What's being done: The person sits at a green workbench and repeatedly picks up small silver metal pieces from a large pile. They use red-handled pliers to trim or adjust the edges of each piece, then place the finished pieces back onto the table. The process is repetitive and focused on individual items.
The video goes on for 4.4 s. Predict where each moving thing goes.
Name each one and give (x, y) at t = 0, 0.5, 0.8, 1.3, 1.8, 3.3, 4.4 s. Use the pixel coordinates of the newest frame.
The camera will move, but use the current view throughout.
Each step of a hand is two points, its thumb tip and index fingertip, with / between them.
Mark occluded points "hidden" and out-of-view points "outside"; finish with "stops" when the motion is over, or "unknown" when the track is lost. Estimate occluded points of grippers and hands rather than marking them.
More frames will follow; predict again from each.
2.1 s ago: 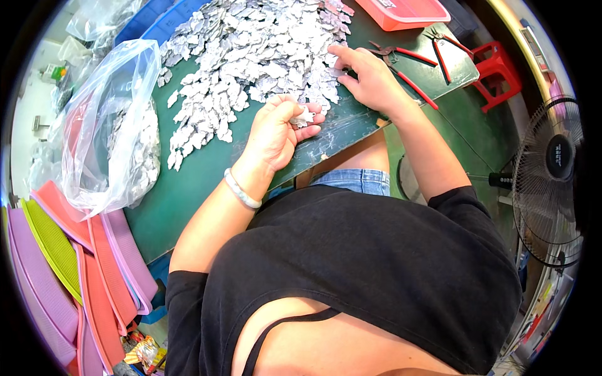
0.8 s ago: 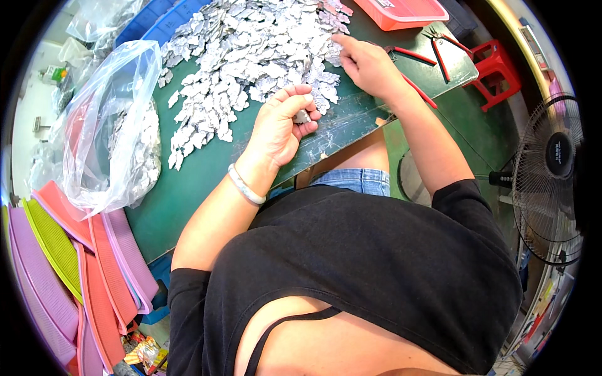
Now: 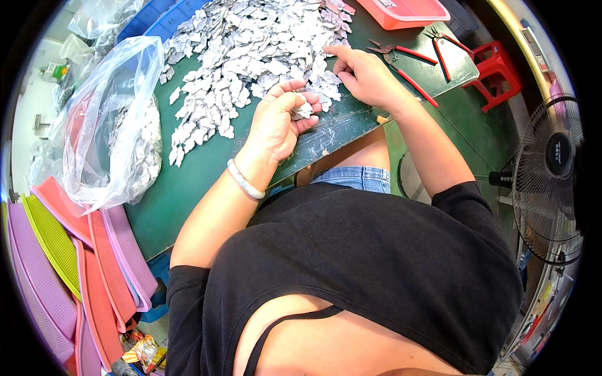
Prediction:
right hand: (341, 76)/(326, 51) (328, 88)/(311, 59) (342, 95)/(326, 67) (339, 85)/(329, 65) (332, 82)/(323, 59) (330, 89)/(320, 65) (325, 89)/(317, 69)

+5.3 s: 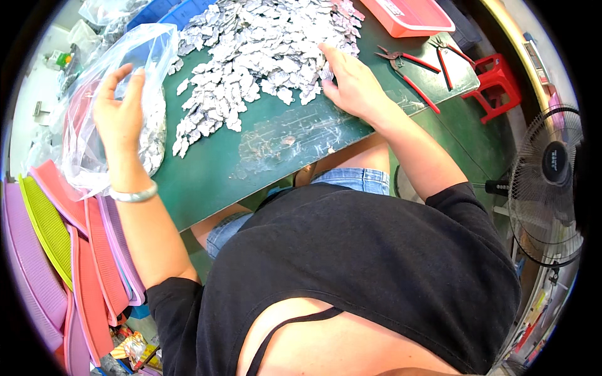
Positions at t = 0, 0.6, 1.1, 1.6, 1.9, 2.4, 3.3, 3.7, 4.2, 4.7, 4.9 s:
handful of small silver metal pieces: hidden hidden hidden hidden hidden (286, 111) (289, 118) (295, 122) (293, 124) (262, 125) (264, 128)
left hand: (139, 72)/(130, 67) (283, 118)/(281, 108) (295, 120)/(289, 103) (292, 123)/(285, 115) (294, 116)/(288, 107) (281, 107)/(279, 105) (309, 121)/(304, 114) (296, 113)/(296, 109) (299, 108)/(294, 109) (264, 108)/(263, 102) (268, 109)/(269, 103)
right hand: (326, 80)/(323, 49) (331, 81)/(320, 54) (318, 103)/(291, 77) (323, 107)/(302, 80) (323, 91)/(310, 64) (322, 110)/(305, 82) (323, 112)/(308, 88) (339, 110)/(321, 84) (318, 100)/(306, 76) (306, 114)/(287, 88) (304, 107)/(291, 83)

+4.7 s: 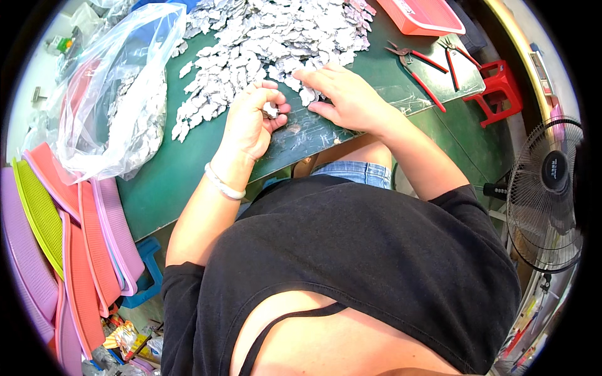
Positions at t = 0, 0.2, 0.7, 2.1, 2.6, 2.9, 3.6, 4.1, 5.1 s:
handful of small silver metal pieces: (270, 110) (271, 114) (278, 114) (280, 118) (277, 113) (276, 117) (277, 107) (279, 113) (269, 108)
left hand: (273, 93)/(273, 87) (277, 94)/(279, 89) (287, 89)/(286, 93) (291, 93)/(291, 91) (280, 91)/(284, 90) (283, 93)/(283, 87) (279, 86)/(280, 82) (287, 89)/(283, 85) (271, 89)/(266, 89)
right hand: (315, 103)/(298, 74) (314, 95)/(302, 70) (315, 103)/(302, 73) (330, 87)/(323, 65) (321, 75)/(304, 58) (318, 74)/(304, 57) (319, 75)/(300, 56) (302, 75)/(291, 57) (297, 70)/(292, 47)

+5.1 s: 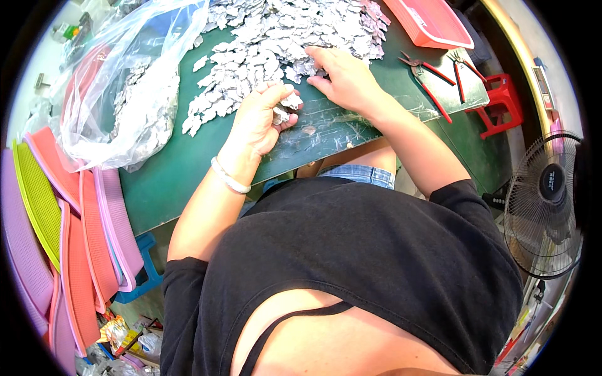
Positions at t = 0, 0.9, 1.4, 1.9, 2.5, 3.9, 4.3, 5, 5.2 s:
left hand: (288, 89)/(284, 89) (282, 87)/(283, 83) (293, 82)/(297, 78) (280, 87)/(274, 81) (101, 52)/(90, 41) (268, 108)/(262, 84) (256, 104)/(244, 78) (267, 122)/(256, 97) (259, 122)/(250, 100)
right hand: (314, 73)/(311, 50) (323, 79)/(314, 56) (320, 76)/(306, 61) (318, 90)/(295, 64) (302, 22)/(298, 1) (289, 59)/(276, 53) outside (296, 88)/(264, 69) (299, 90)/(278, 69)

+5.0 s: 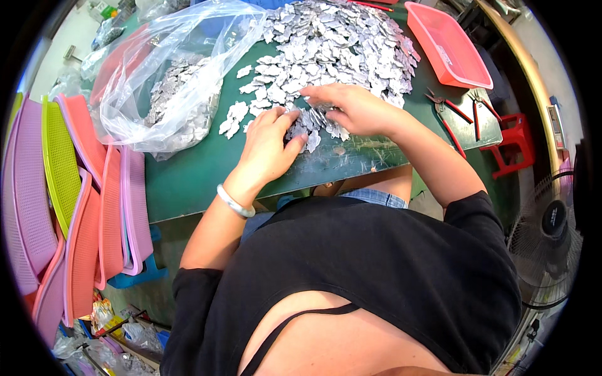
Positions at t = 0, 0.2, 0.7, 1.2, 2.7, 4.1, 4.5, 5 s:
handful of small silver metal pieces: hidden hidden (300, 131) (298, 125) (301, 136) (296, 135) (288, 133) (287, 138)
left hand: (301, 137)/(294, 112) (295, 136)/(289, 114) (301, 133)/(300, 123) (299, 122)/(301, 123) (305, 118)/(306, 111) (303, 107)/(301, 110) (286, 114)/(291, 113) (287, 114)/(292, 114)
right hand: (332, 111)/(306, 88) (335, 112)/(320, 90) (338, 115)/(332, 91) (342, 104)/(334, 83) (334, 105)/(326, 84) (323, 102)/(317, 76) (325, 119)/(311, 89) (332, 111)/(315, 81)

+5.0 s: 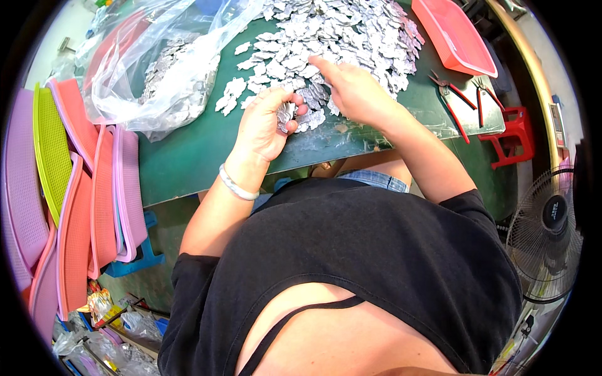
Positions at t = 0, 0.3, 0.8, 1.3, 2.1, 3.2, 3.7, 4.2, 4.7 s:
left hand: (287, 89)/(292, 90) (302, 89)/(303, 88) (290, 94)/(292, 90) (283, 93)/(291, 87) (283, 89)/(290, 87) (290, 94)/(293, 87) (288, 96)/(289, 90) (292, 93)/(293, 90) (269, 98)/(274, 85)
right hand: (333, 88)/(316, 57) (323, 86)/(315, 54) (327, 87)/(314, 61) (325, 85)/(315, 57) (327, 87)/(315, 61) (324, 88)/(316, 64) (326, 99)/(310, 66) (324, 92)/(315, 61) (316, 96)/(296, 68)

